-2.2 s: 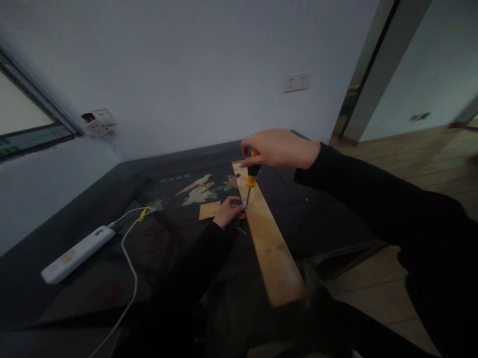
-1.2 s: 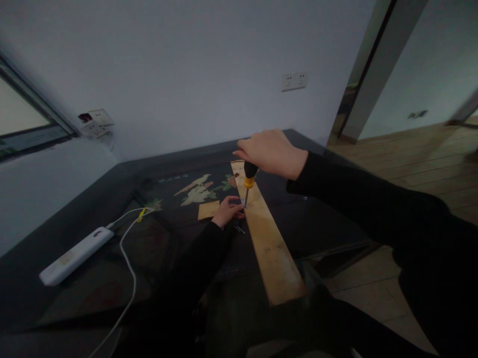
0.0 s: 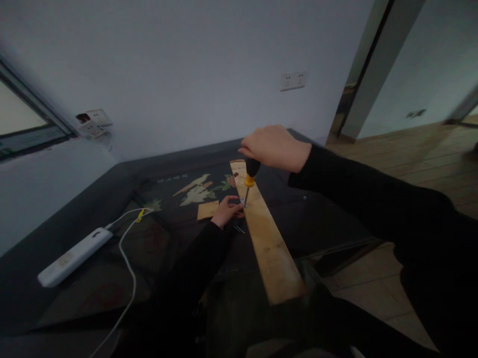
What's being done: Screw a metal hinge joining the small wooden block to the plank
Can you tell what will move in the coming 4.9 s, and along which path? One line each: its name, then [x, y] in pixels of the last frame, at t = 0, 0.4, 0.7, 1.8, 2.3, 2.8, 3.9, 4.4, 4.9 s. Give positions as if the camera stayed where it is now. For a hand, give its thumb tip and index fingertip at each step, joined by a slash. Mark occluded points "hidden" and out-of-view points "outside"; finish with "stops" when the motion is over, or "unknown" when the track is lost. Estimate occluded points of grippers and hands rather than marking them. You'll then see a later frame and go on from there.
right hand: [239, 151]/[247, 152] [248, 164]/[243, 160] [233, 154]/[248, 152] [247, 159]/[248, 157] [240, 157]/[251, 159] [246, 159]/[247, 155] [253, 163]/[254, 160] [235, 157]/[241, 154] [247, 155]/[241, 154]

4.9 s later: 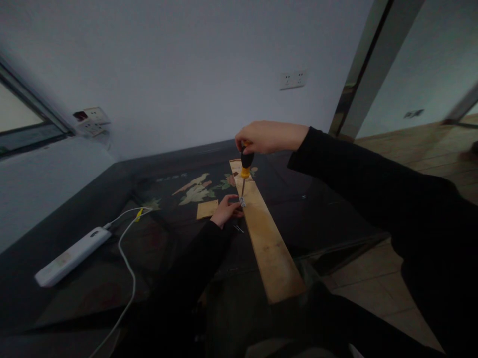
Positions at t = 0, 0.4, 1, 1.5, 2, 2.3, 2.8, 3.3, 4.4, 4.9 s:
yellow and black screwdriver: [246, 170] [245, 170] [247, 170] [249, 154] [268, 174] [274, 178] [274, 180] [273, 182] stops
left hand: [241, 203]/[238, 198] [241, 200]/[238, 196] [243, 199]/[239, 195] [243, 199]/[237, 194] [233, 197]/[233, 195] [239, 198]/[238, 199] [240, 198]/[239, 200] [240, 199]/[238, 199] [238, 197]/[238, 200] [234, 196]/[234, 193]
right hand: [246, 153]/[241, 152] [236, 146]/[245, 145] [239, 163]/[238, 154] [246, 143]/[251, 139] [273, 180]/[272, 173] [277, 186]/[271, 181] [278, 188]/[271, 185] [276, 191]/[270, 188] [273, 192]/[271, 187] [236, 210]/[236, 196]

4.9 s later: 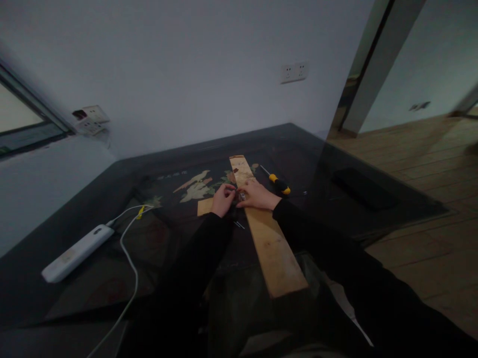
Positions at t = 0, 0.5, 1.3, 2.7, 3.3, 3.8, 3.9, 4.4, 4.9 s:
small wooden block: [205, 207] [205, 207] [215, 207] [230, 206] stops
silver screw: [240, 225] [240, 225] [240, 225] [240, 225] [239, 208] [238, 193] [238, 190] [238, 194] [238, 196]
left hand: [234, 192]/[234, 189] [216, 190]/[217, 188] [222, 213]/[217, 199] [238, 209]/[236, 194] stops
right hand: [237, 207]/[237, 192] [237, 206]/[237, 196] [238, 205]/[238, 196] [237, 206]/[239, 207] [236, 217]/[237, 221] [236, 197]/[235, 195] [236, 186]/[237, 184] [237, 189]/[234, 188] [237, 192]/[234, 191]

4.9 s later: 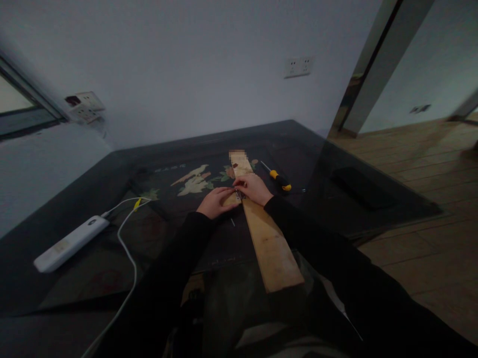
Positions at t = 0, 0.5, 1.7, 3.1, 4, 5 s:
yellow and black screwdriver: [276, 177] [276, 177] [276, 177] [266, 146] [266, 163] [232, 160]
right hand: [236, 187]/[233, 186] [234, 189]/[233, 188] [233, 187]/[233, 184] [275, 151]/[277, 141] [278, 150]/[278, 148] [227, 152]/[221, 140]

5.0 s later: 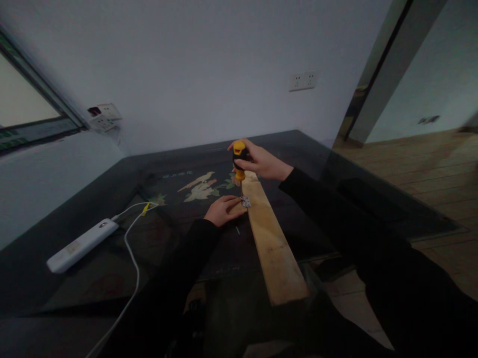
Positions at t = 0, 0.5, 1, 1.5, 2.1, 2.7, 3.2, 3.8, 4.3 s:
yellow and black screwdriver: [240, 171] [233, 173] [230, 175] [233, 176] [232, 176] [234, 172] stops
right hand: [235, 163]/[230, 152] [220, 169]/[221, 150] [220, 166]/[213, 162] [213, 170]/[215, 161] [225, 163]/[215, 163] [224, 162]/[220, 158] [223, 162]/[224, 154] [218, 162]/[223, 150] [210, 156]/[219, 146]

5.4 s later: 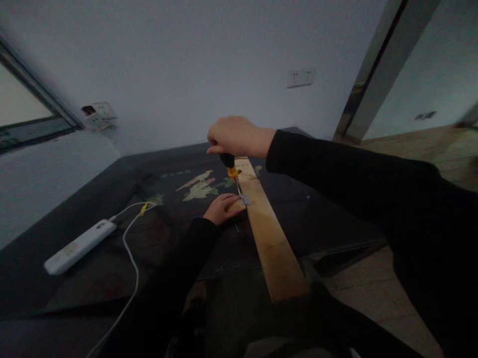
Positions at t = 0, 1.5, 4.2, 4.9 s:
right hand: [210, 154]/[214, 145] [219, 162]/[213, 156] unknown

